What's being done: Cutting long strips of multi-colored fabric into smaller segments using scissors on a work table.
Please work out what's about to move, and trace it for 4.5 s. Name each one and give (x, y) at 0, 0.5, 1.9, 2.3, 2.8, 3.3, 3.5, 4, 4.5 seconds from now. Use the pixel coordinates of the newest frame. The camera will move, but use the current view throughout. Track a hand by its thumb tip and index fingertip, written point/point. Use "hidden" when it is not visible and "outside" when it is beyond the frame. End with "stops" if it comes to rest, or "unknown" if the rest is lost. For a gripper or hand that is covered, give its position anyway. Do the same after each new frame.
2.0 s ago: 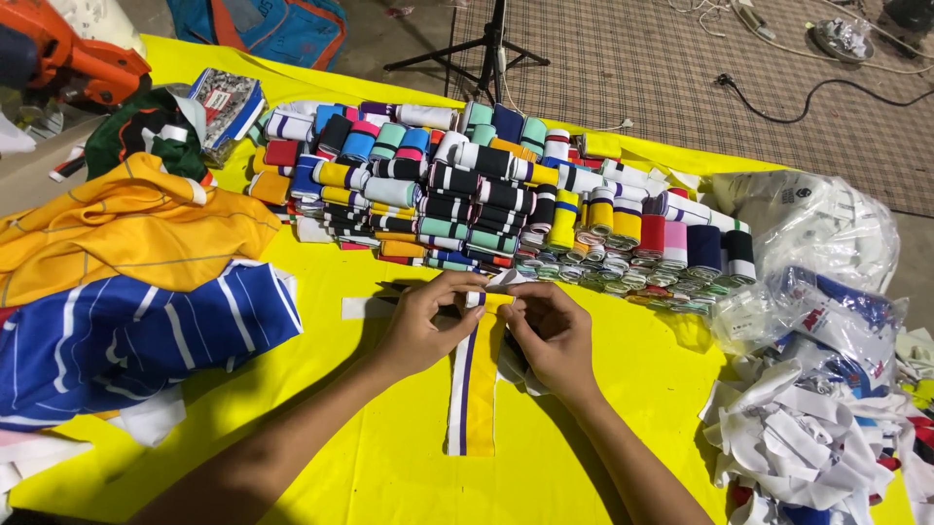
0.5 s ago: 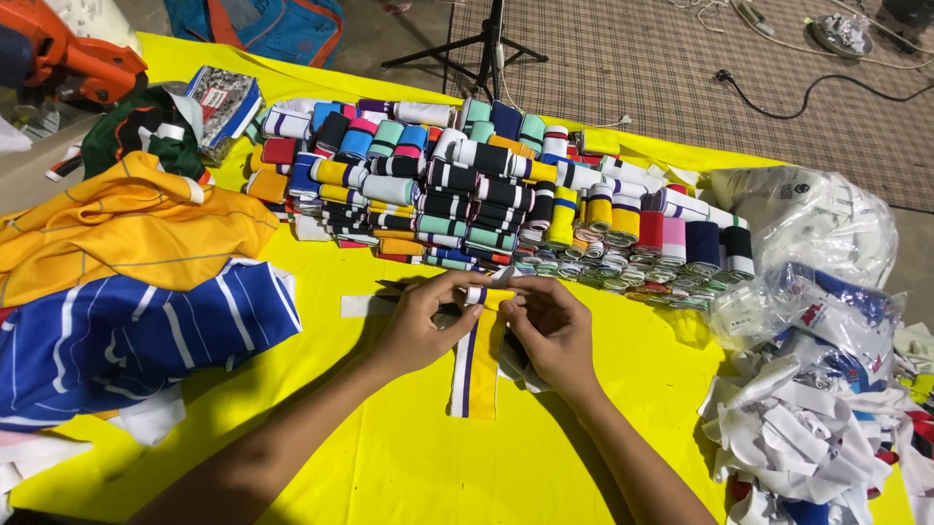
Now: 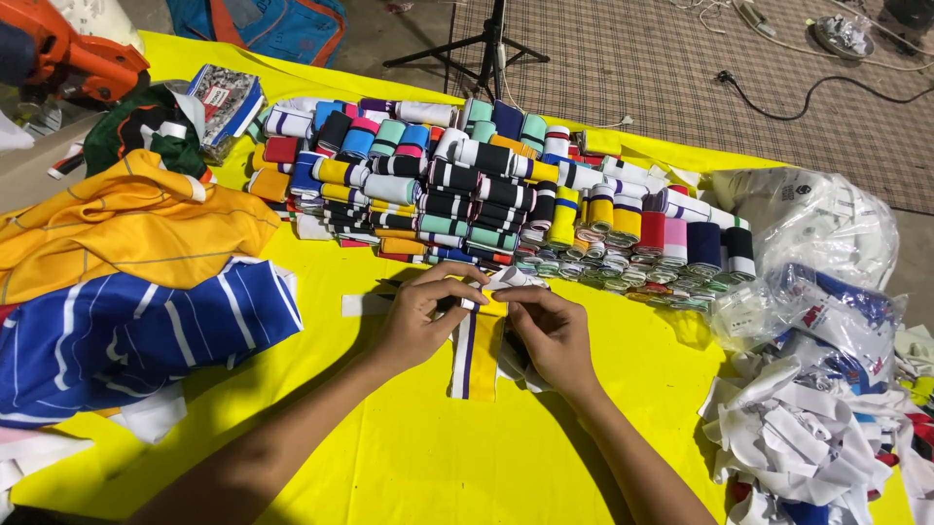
yellow fabric strip with purple and white stripe: (477, 343) (481, 333) (490, 316) (488, 314) (488, 314) (488, 314) (490, 307) (491, 306) (488, 298)
left hand: (469, 304)/(488, 300) (482, 311)/(495, 279) (481, 317)/(490, 280) (479, 310)/(488, 279) (471, 306)/(489, 287) (480, 309)/(494, 286) (478, 303)/(493, 276) (475, 309)/(492, 286) (480, 310)/(494, 276)
right hand: (507, 306)/(494, 292) (507, 305)/(507, 289) (512, 301)/(517, 275) (503, 309)/(513, 274) (499, 313)/(501, 291) stops

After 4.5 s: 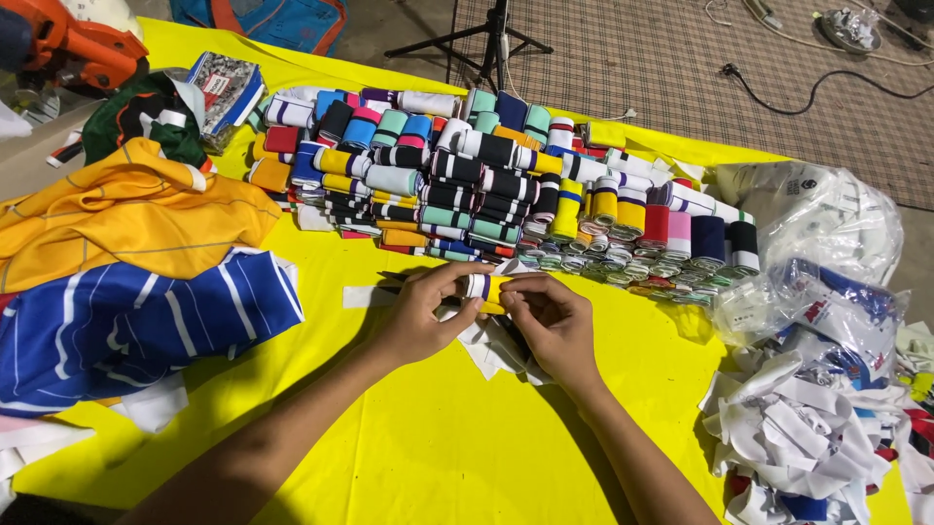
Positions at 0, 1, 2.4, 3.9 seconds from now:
yellow fabric strip with purple and white stripe: (489, 292) (490, 293) (656, 224) (655, 217)
black scissors with cloth-wrapped handle: hidden hidden (501, 307) (474, 300)
left hand: (481, 304)/(495, 270) (482, 305)/(493, 279) (668, 208)/(669, 206) (444, 298)/(448, 278)
right hand: (505, 302)/(501, 286) (502, 308)/(502, 288) (645, 243)/(673, 223) (504, 326)/(514, 303)

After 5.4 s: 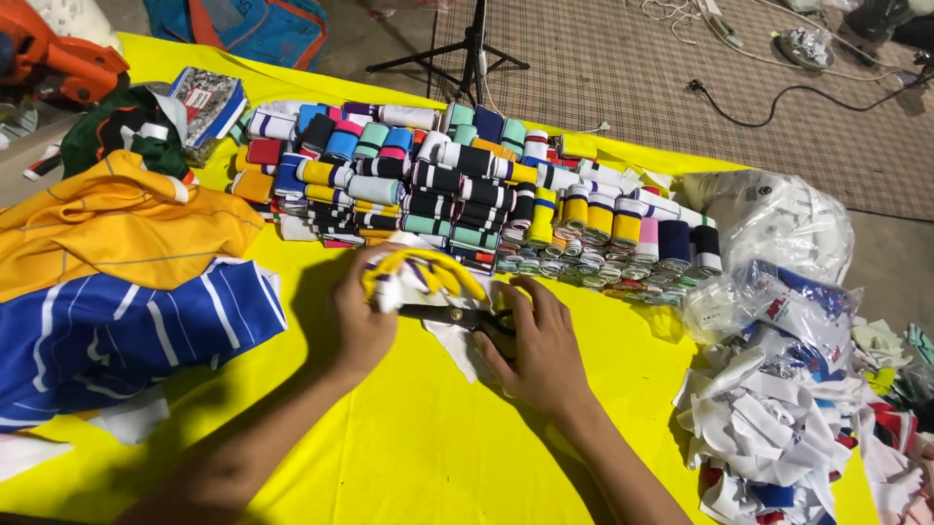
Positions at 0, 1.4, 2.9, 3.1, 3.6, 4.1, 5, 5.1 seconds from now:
black scissors with cloth-wrapped handle: (455, 315) (526, 318) (523, 307) stops
long yellow striped fabric with white edging: (420, 280) (383, 289) (447, 342) (440, 325) (441, 331) (454, 333) (461, 335) (461, 340)
left hand: (398, 273)/(403, 258) (369, 278)/(373, 277) (465, 336)/(472, 324) (451, 309)/(453, 290) (461, 333)/(458, 275) (465, 346)/(468, 273) (462, 323)/(475, 331) (462, 331)/(478, 337)
right hand: (479, 337)/(500, 291) (541, 336)/(577, 338) (510, 338)/(514, 322) (513, 339)/(511, 299) (491, 329)/(491, 319) (488, 332)/(486, 333) (490, 312)/(493, 317) (490, 312)/(493, 315)

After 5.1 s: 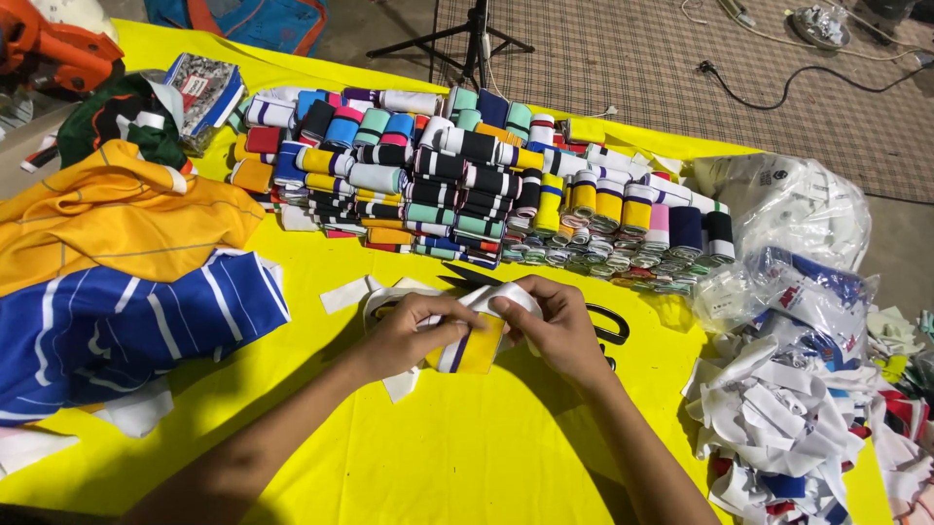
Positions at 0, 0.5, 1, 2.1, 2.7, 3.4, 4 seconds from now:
black scissors with cloth-wrapped handle: (525, 296) (534, 300) (538, 305) (485, 275) (509, 271) (520, 324) (518, 334)
long yellow striped fabric with white edging: (464, 332) (444, 314) (441, 338) (398, 308) (398, 308) (409, 296) (419, 314)
left hand: (465, 323)/(482, 329) (456, 326)/(482, 312) (448, 355)/(482, 333) (500, 371)/(494, 329) (469, 347)/(481, 341) (415, 292)/(422, 245) (427, 316)/(442, 265)
right hand: (493, 304)/(497, 307) (551, 308)/(561, 294) (585, 380)/(585, 327) (492, 360)/(515, 326) (502, 351)/(522, 315) (573, 389)/(572, 384) (571, 390)/(562, 377)

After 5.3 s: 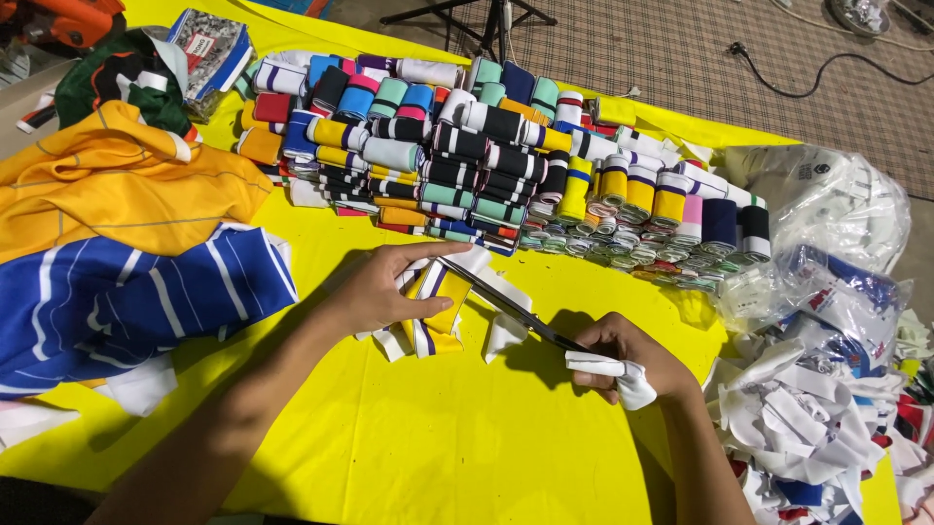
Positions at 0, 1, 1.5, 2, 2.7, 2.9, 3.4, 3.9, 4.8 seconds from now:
right hand: (573, 379)/(585, 385) (575, 380)/(586, 388) (562, 373)/(578, 387) (564, 374)/(579, 388) (559, 368)/(575, 382) (555, 369)/(572, 383) (563, 373)/(570, 384) (569, 374)/(585, 389) (555, 371)/(571, 385)

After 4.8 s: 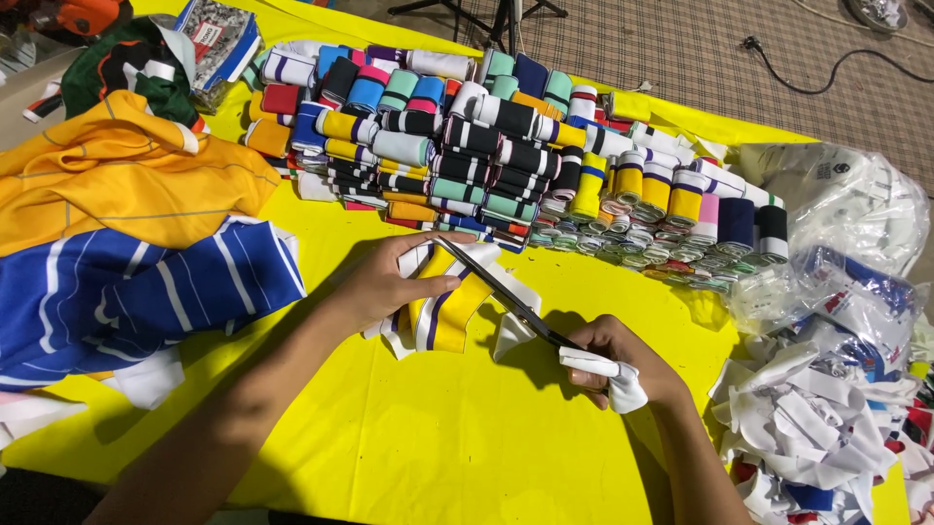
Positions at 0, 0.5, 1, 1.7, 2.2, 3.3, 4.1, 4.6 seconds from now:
black scissors with cloth-wrapped handle: (527, 314) (526, 315) (525, 314) (526, 312) (535, 309) (536, 355) (540, 321) (538, 307)
long yellow striped fabric with white edging: (445, 298) (444, 296) (442, 297) (443, 291) (423, 279) (421, 322) (413, 273) (415, 257)
left hand: (455, 286)/(454, 241) (464, 289)/(463, 241) (455, 292)/(448, 244) (467, 293)/(472, 232) (446, 244)/(436, 199) (438, 329)/(470, 292) (415, 247)/(440, 196) (404, 221)/(390, 176)
right hand: (564, 372)/(580, 386) (557, 370)/(576, 384) (561, 372)/(579, 386) (558, 363)/(581, 378) (580, 368)/(594, 388) (608, 404)/(606, 406) (608, 388)/(604, 397) (577, 386)/(577, 388)

